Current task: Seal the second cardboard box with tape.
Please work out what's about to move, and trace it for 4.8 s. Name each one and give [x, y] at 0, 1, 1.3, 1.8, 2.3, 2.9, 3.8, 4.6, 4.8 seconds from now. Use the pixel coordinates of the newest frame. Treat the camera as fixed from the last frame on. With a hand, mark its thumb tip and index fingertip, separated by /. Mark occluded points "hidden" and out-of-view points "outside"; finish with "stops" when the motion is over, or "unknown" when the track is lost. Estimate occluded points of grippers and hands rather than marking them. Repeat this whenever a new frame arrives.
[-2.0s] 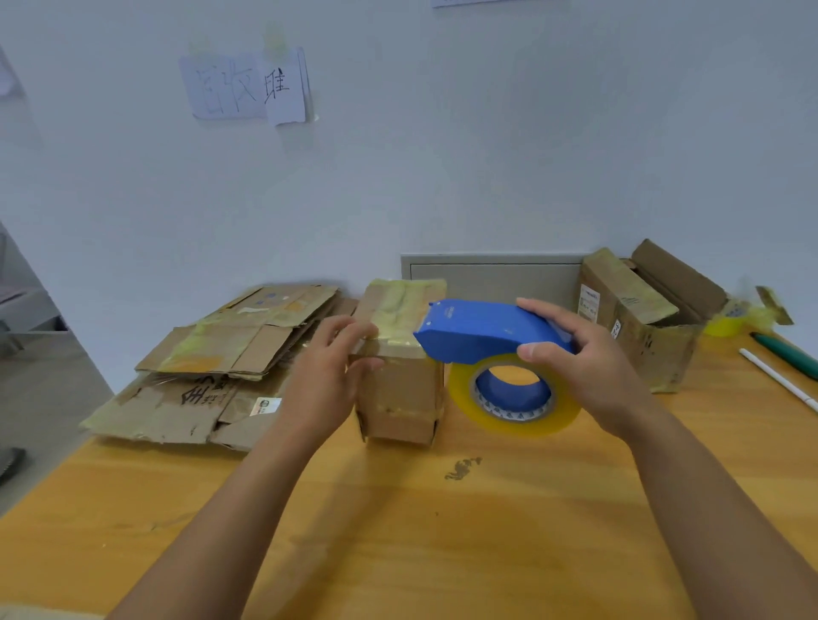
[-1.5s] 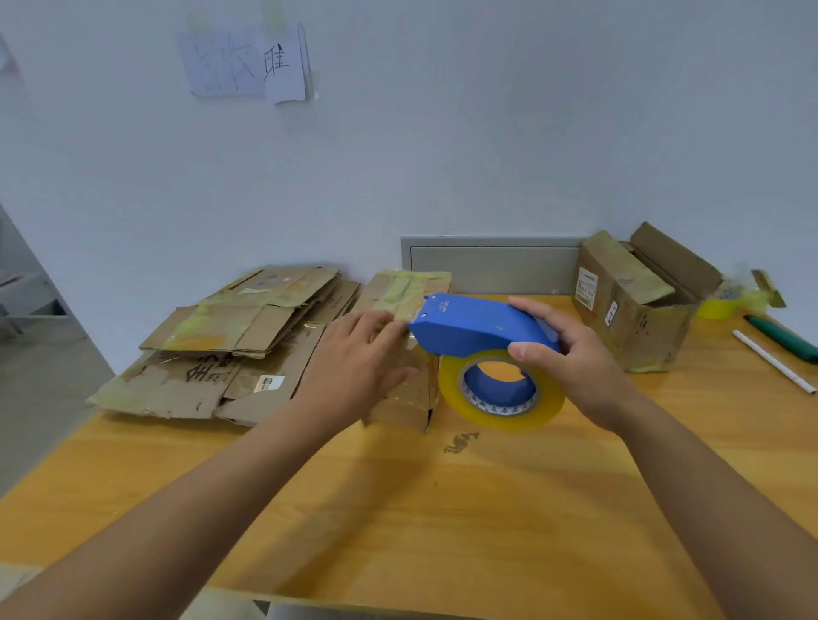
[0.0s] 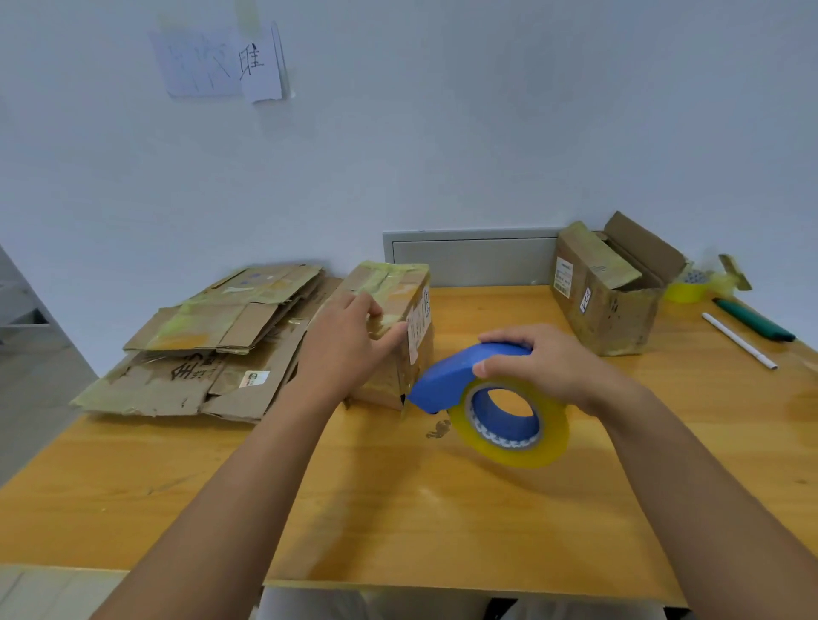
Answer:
blue tape dispenser with yellow tape roll: [496, 398] [482, 345] stops
small cardboard box with yellowish tape: [387, 332] [379, 323] [380, 318] [383, 318] [379, 318] [397, 320] stops
left hand: [404, 323]/[378, 311] [399, 320]/[388, 305] [410, 313]/[400, 291] [413, 305]/[392, 297] [413, 308]/[391, 306] [413, 306]/[414, 287] [394, 314]/[400, 295] [383, 312]/[386, 285] [382, 315]/[385, 295]
right hand: [475, 365]/[471, 339] [476, 331]/[507, 308] [476, 332]/[507, 309] [476, 332]/[509, 309] [476, 332]/[509, 308] [477, 333]/[510, 310] [478, 334]/[510, 310] [482, 327]/[516, 309] [479, 325]/[515, 307]

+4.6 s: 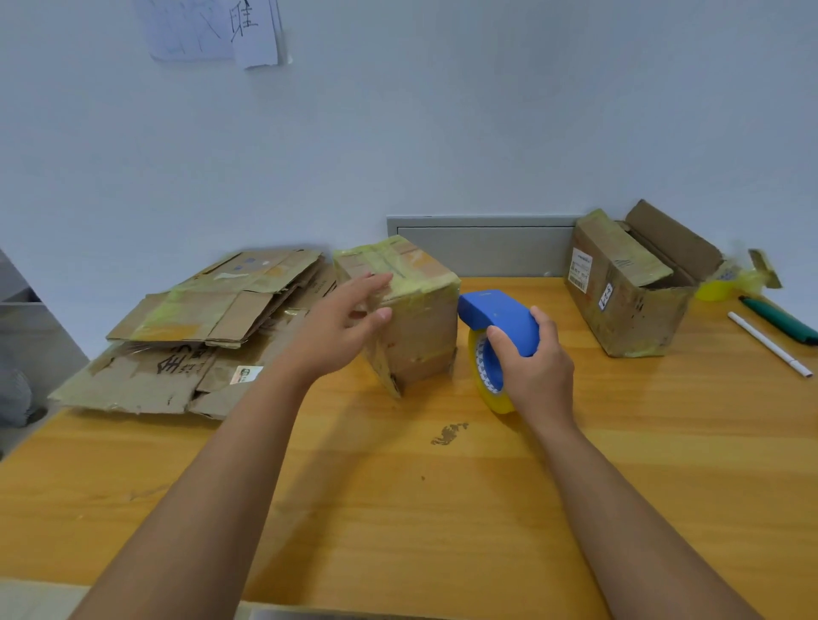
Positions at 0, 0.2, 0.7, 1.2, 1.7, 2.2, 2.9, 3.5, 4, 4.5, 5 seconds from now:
blue tape dispenser with yellow tape roll: [498, 343] [497, 343] [498, 339] [498, 339] [498, 338] [495, 339] [494, 343] [493, 343] [493, 342] [541, 330] [518, 330]
small cardboard box with yellowish tape: [403, 313] [401, 314] [402, 313] [402, 314] [400, 313] [403, 308] [403, 308] [392, 308] [380, 306] [394, 307] [401, 296]
left hand: [387, 308]/[391, 278] [386, 312]/[389, 290] [379, 311]/[393, 289] [370, 313]/[392, 291] [406, 345]/[382, 310] [401, 345]/[371, 297] [409, 293]/[405, 285] [417, 295]/[418, 283] [406, 297]/[404, 282] [370, 298]/[377, 253] [439, 277]/[420, 277]
right hand: [496, 327]/[533, 306] [493, 325]/[532, 305] [493, 319]/[531, 299] [492, 323]/[530, 301] [493, 323]/[530, 302] [484, 333]/[522, 304] [490, 326]/[526, 301] [490, 328]/[525, 302] [491, 329]/[525, 304] [536, 316]/[578, 303] [509, 322]/[551, 301]

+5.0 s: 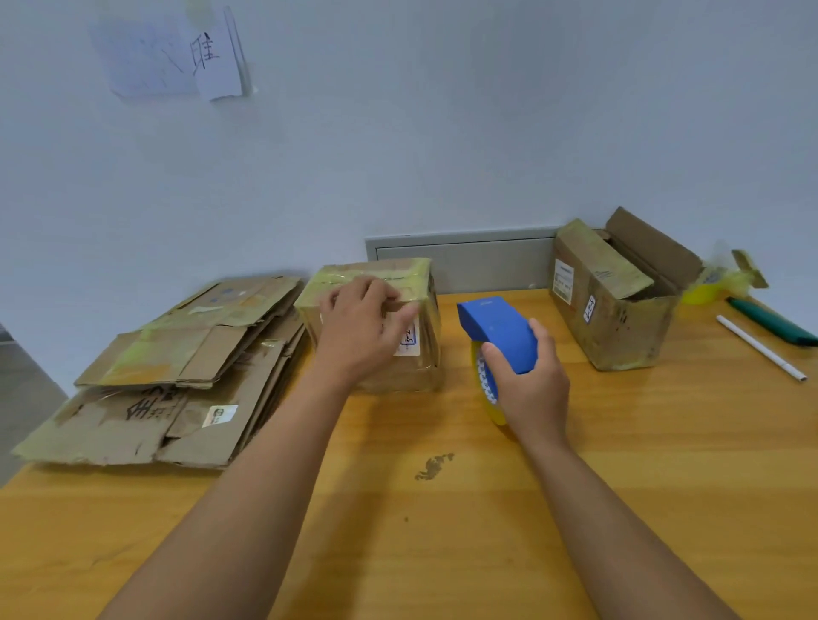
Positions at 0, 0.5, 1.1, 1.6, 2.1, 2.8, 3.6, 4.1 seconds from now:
blue tape dispenser with yellow tape roll: [498, 352] [496, 351] [495, 352] [495, 353] [500, 351] [503, 354] [524, 357] [558, 356]
small cardboard box with yellowish tape: [374, 325] [398, 332] [401, 336] [402, 335] [379, 327] [406, 362] [401, 341] [436, 328]
left hand: [412, 303]/[394, 303] [381, 311]/[379, 296] [398, 314]/[393, 309] [429, 332]/[425, 292] [333, 326]/[304, 324] [421, 385]/[403, 339] [413, 369]/[361, 300] [435, 349]/[410, 310]
right hand: [488, 345]/[531, 320] [488, 350]/[530, 322] [489, 350]/[531, 322] [489, 353]/[531, 323] [492, 350]/[534, 324] [495, 353]/[541, 326] [516, 356]/[561, 329] [551, 352]/[601, 324]

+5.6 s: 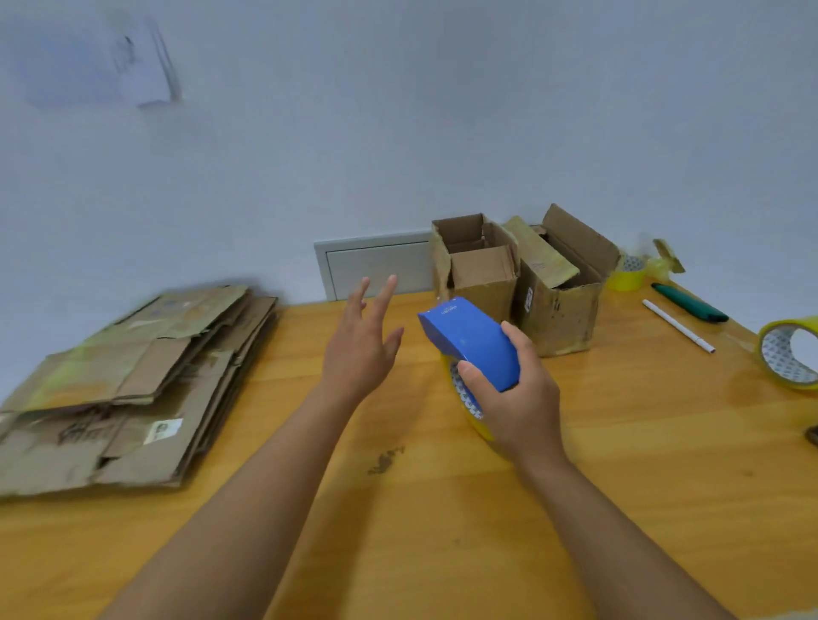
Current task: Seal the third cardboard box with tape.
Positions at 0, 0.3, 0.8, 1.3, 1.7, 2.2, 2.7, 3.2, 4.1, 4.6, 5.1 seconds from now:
blue tape dispenser with yellow tape roll: [470, 357] [367, 368] [345, 368] [351, 366] [376, 367] [525, 430] [534, 444] stops
cardboard box with blue logo and orange tape: [130, 349] [130, 349] [130, 349] [149, 279] [202, 216] [307, 261] [318, 395] [297, 387] [302, 373] [302, 372] [298, 362]
left hand: [401, 328]/[390, 278] [254, 373]/[231, 337] [159, 400]/[138, 348] [90, 366]/[98, 322] [117, 322]/[129, 277] [211, 366]/[221, 319] [148, 363]/[151, 365] [180, 333]/[135, 283] [229, 367]/[164, 323] [201, 359]/[172, 331] [188, 347]/[179, 334]
right hand: [465, 364]/[502, 322] [357, 371]/[394, 329] [339, 366]/[375, 329] [344, 367]/[381, 333] [375, 385]/[394, 338] [474, 461]/[483, 406] [448, 289]/[508, 238] [382, 270]/[404, 238] [334, 331]/[368, 265] [336, 327]/[355, 272] [346, 306]/[338, 309]

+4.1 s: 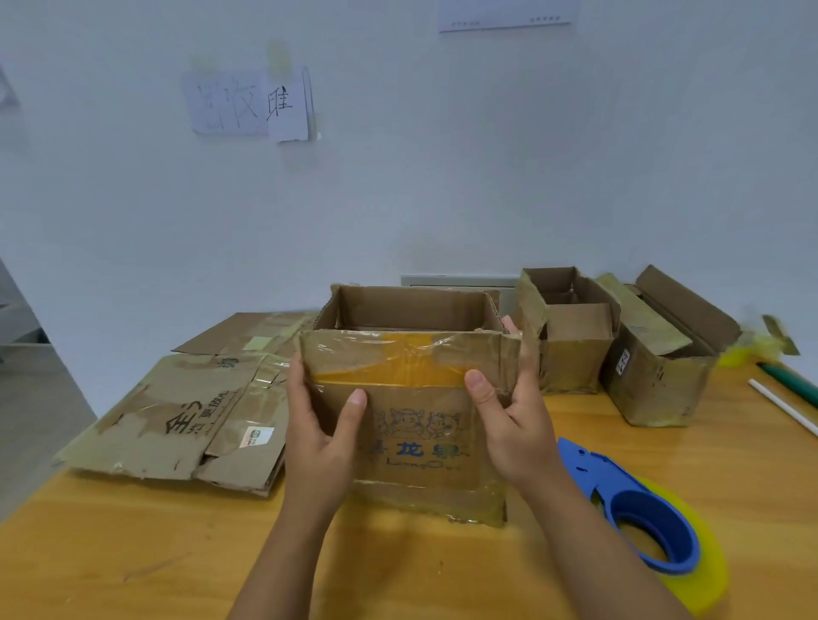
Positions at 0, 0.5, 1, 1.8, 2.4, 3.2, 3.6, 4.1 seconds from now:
blue tape dispenser with yellow tape roll: [643, 522] [643, 522] [643, 522] [643, 522] [643, 522] [643, 522] [643, 522] [626, 526]
cardboard box with blue logo and orange tape: [412, 407] [412, 405] [402, 393] [404, 397] [404, 409] [406, 408] [407, 409] [417, 405]
left hand: [359, 393]/[302, 341] [340, 382]/[320, 352] [325, 368]/[312, 353] [334, 355]/[307, 297] [357, 339]/[357, 337] [407, 379]/[381, 333] [410, 381]/[377, 332] [422, 366]/[371, 348]
right hand: [469, 375]/[508, 315] [469, 370]/[485, 318] [471, 350]/[451, 349] [468, 355]/[502, 306] [469, 346]/[478, 306] [400, 394]/[440, 326] [444, 383]/[493, 314] [546, 502]/[597, 449]

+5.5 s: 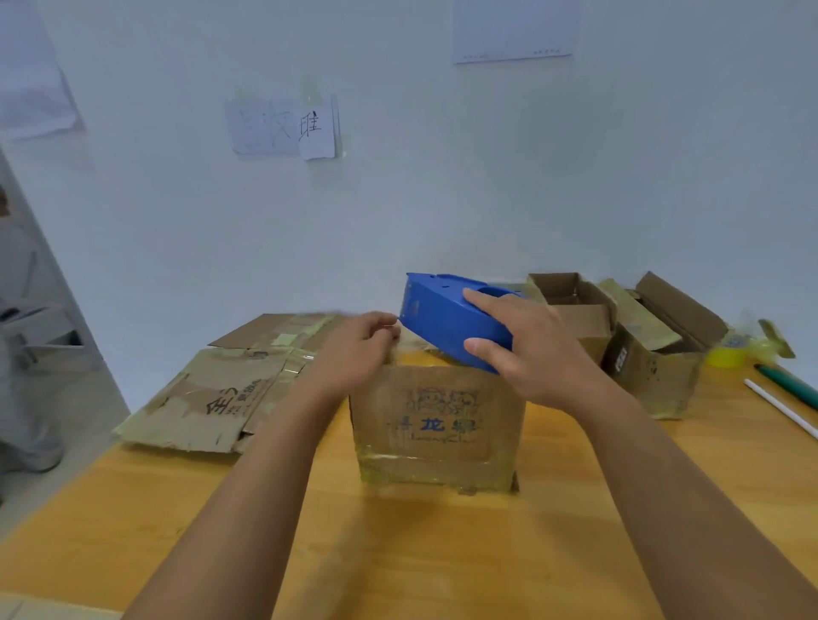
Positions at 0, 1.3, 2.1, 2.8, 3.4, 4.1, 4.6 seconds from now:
blue tape dispenser with yellow tape roll: [460, 320] [451, 325] [451, 325] [440, 315] [440, 277] [440, 283] [419, 259]
left hand: [385, 330]/[400, 319] [383, 326]/[402, 315] [378, 326]/[398, 320] [371, 305]/[387, 301] [367, 298]/[377, 295] [362, 295]/[358, 281] [350, 292]/[348, 282]
right hand: [469, 333]/[467, 283] [475, 353]/[456, 304] [474, 346]/[454, 307] [467, 330]/[444, 297] [440, 244]/[430, 243] [459, 300]/[435, 236] [436, 257]/[421, 205]

